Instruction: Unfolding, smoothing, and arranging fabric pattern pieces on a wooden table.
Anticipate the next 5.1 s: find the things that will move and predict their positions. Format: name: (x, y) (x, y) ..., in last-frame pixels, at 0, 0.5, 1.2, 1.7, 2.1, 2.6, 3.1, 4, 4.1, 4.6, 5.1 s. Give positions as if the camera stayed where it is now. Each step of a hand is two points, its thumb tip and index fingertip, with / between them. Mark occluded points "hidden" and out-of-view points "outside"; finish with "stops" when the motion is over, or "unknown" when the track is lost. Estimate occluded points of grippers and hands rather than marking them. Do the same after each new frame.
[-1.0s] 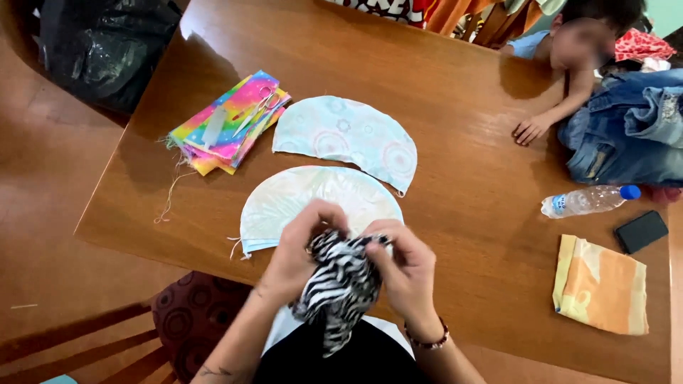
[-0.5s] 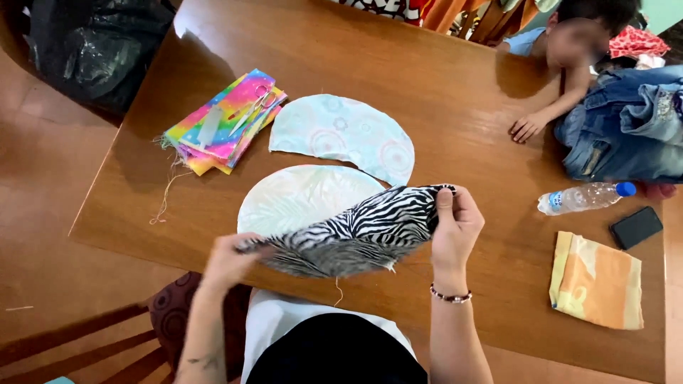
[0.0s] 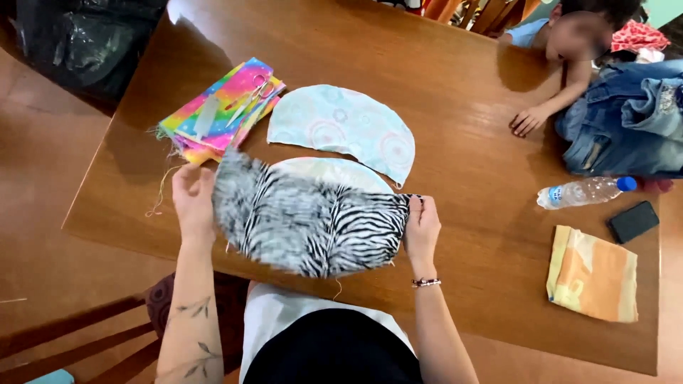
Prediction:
zebra-print fabric piece: (309, 224) (330, 169) (347, 217) (359, 214) (351, 214) (351, 217) (349, 232) (341, 219) (340, 219) (347, 232) (342, 239)
left hand: (207, 170)/(195, 166) (313, 211)/(316, 216) (327, 248)/(320, 243) (312, 241)/(306, 233) (304, 237)/(289, 237) (301, 236)/(289, 228) (296, 245)/(301, 239) (320, 234)/(320, 226) (321, 242)/(324, 232) (329, 239)/(328, 231) (334, 248)/(330, 242)
right hand: (416, 196)/(413, 202) (374, 219)/(374, 220) (333, 266)/(339, 254) (394, 216)/(397, 219) (405, 225)/(404, 233) (405, 232)/(409, 236) (427, 231)/(433, 237) (324, 221)/(343, 215) (317, 241)/(343, 225) (342, 242)/(345, 238) (347, 235)/(358, 236)

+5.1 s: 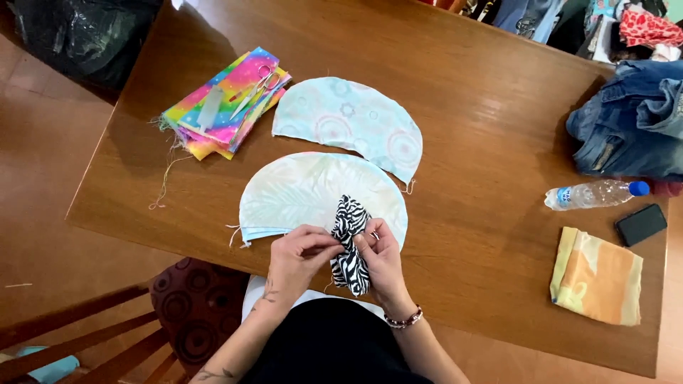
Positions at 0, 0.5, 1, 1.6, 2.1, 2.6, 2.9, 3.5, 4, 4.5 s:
zebra-print fabric piece: (351, 240) (349, 215) (331, 222) (322, 216) (323, 216) (331, 221) (323, 221) (327, 228) (331, 230) (336, 228)
left hand: (343, 249)/(339, 243) (328, 241)/(323, 235) (277, 230)/(272, 230) (245, 225)/(244, 226) (248, 221)/(254, 220) (262, 204)/(257, 203) (275, 214)/(268, 203) (292, 206)/(291, 194) (289, 201)/(293, 197) (296, 203)/(290, 197)
right hand: (356, 235)/(367, 236) (349, 236)/(355, 224) (393, 223)/(405, 219) (403, 219)/(408, 218) (398, 208)/(400, 213) (410, 230)/(419, 226) (330, 194)/(336, 180) (299, 199)/(307, 196) (297, 199)/(299, 197) (304, 196)/(300, 195)

